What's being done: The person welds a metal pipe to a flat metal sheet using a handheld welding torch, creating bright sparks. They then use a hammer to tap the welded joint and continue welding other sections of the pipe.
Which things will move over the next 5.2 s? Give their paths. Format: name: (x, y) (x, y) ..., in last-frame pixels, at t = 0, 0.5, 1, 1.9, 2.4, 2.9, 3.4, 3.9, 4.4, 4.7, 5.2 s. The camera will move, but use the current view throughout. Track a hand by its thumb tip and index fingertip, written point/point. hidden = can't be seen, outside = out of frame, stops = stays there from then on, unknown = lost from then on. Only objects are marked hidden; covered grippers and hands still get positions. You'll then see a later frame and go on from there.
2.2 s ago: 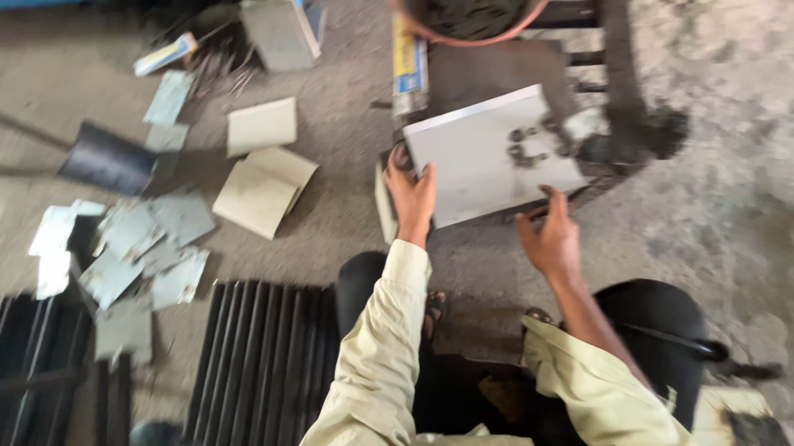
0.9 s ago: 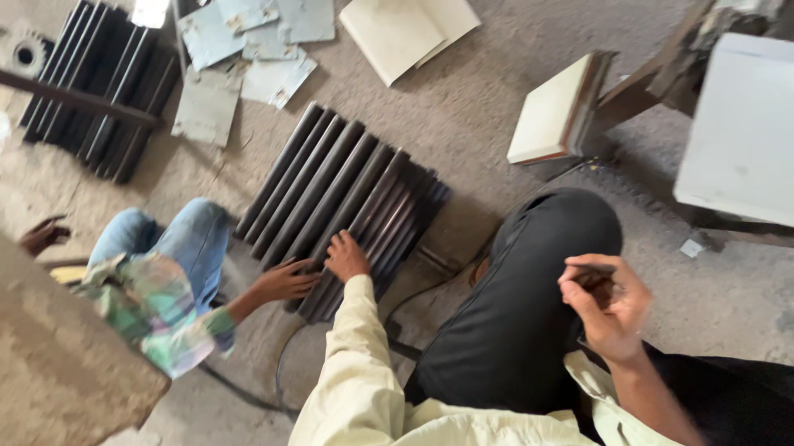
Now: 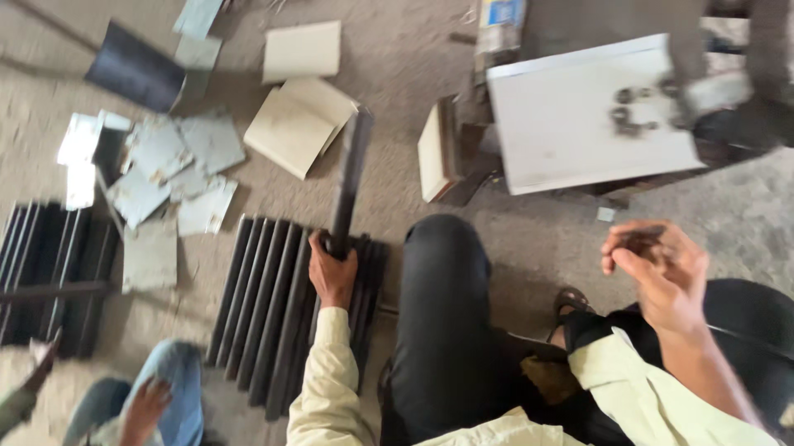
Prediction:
long dark metal pipe: (347, 192) outside outside outside (492, 31) (518, 39) (527, 33) outside outside outside outside
small flat dark metal piece: (638, 240) (677, 234) (705, 210) (765, 119) (597, 262) (598, 220) (602, 221) outside (781, 80) (788, 83) outside
left hand: (349, 248)/(321, 227) outside outside (497, 19)/outside (480, 103)/(501, 92) (543, 21)/outside (528, 32)/outside (668, 35)/outside (720, 65)/(677, 16) (708, 64)/(675, 18) (697, 55)/(649, 5)
right hand: (621, 255)/(622, 239) (620, 243)/(625, 227) (636, 230)/(647, 213) (666, 150)/(660, 115) (562, 284)/(532, 244) (538, 237)/(553, 206) (552, 249)/(556, 214) (703, 87)/(757, 45) (703, 99)/(750, 64) (704, 94)/(750, 69) (709, 98)/(759, 69)

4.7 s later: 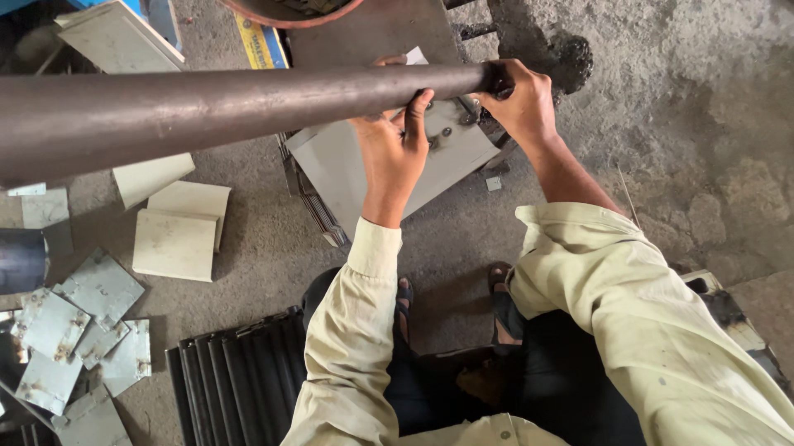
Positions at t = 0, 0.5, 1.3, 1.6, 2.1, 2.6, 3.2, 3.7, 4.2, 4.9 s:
long dark metal pipe: (261, 104) (262, 93) (260, 96) (257, 97) (249, 91) (238, 96) (235, 95) (229, 70) (236, 88) (235, 94)
black welding electrode holder with rod: (697, 286) (697, 286) (697, 286) (697, 286) (697, 286) (701, 266) (644, 156) (635, 170) (625, 186) (606, 190)
left hand: (427, 94)/(384, 73) (418, 89)/(362, 70) (407, 90)/(335, 68) (404, 92)/(330, 69) (409, 91)/(334, 69) (400, 89)/(330, 68) (396, 93)/(323, 72) (401, 86)/(385, 76) (402, 87)/(334, 68) (400, 89)/(324, 69)
right hand: (475, 92)/(492, 63) (479, 94)/(495, 62) (479, 93)/(496, 64) (530, 66)/(551, 34) (685, 328)/(651, 341) (692, 267)/(676, 254) (569, 158)/(623, 136) (561, 155)/(590, 150) (538, 191)/(611, 150) (532, 196)/(597, 153)

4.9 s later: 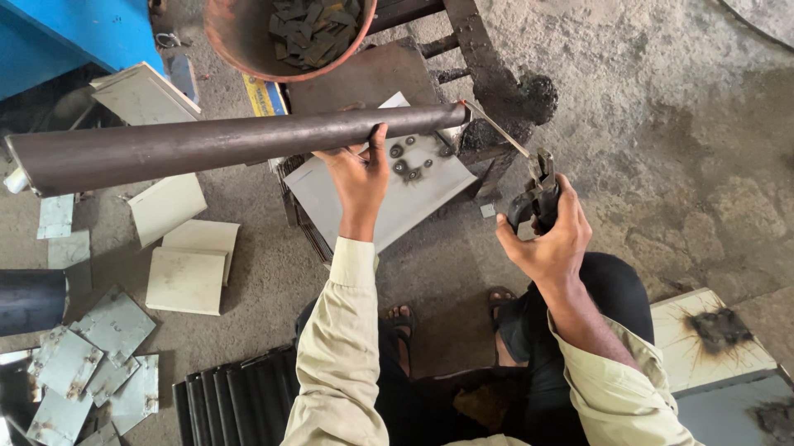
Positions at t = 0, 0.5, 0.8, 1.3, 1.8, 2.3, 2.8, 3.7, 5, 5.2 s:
black welding electrode holder with rod: (538, 196) (534, 196) (544, 196) (537, 193) (535, 200) (532, 197) (538, 199) (530, 197) (545, 228) (538, 229)
left hand: (382, 129)/(318, 116) (383, 128)/(319, 114) (382, 131)/(316, 116) (383, 131)/(321, 117) (385, 129)/(350, 110) (387, 130)/(350, 116) (387, 132)/(321, 117) (386, 128)/(327, 113) (389, 127)/(323, 112) (390, 130)/(332, 113)
right hand: (503, 213)/(553, 172) (502, 215)/(550, 173) (502, 213)/(554, 171) (499, 214)/(547, 172) (499, 218)/(543, 176) (500, 217)/(547, 175) (503, 217)/(549, 176) (499, 219)/(543, 176) (506, 242)/(549, 218) (499, 242)/(540, 218)

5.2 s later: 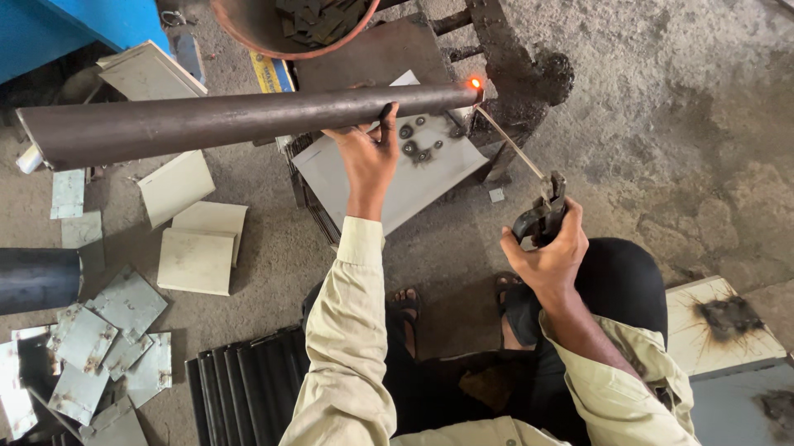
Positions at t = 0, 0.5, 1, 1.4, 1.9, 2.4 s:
black welding electrode holder with rod: (546, 212) (540, 212) (537, 209) (537, 207) (537, 206) (595, 203)
left hand: (394, 112)/(334, 95) (395, 109)/(331, 93) (397, 109)/(332, 95) (397, 109)/(337, 97) (397, 110)/(341, 97) (358, 101)/(306, 101)
right hand: (506, 227)/(549, 202) (502, 226)/(543, 202) (501, 223)/(541, 196) (500, 222)/(542, 193) (502, 221)/(543, 195) (549, 205)/(602, 185)

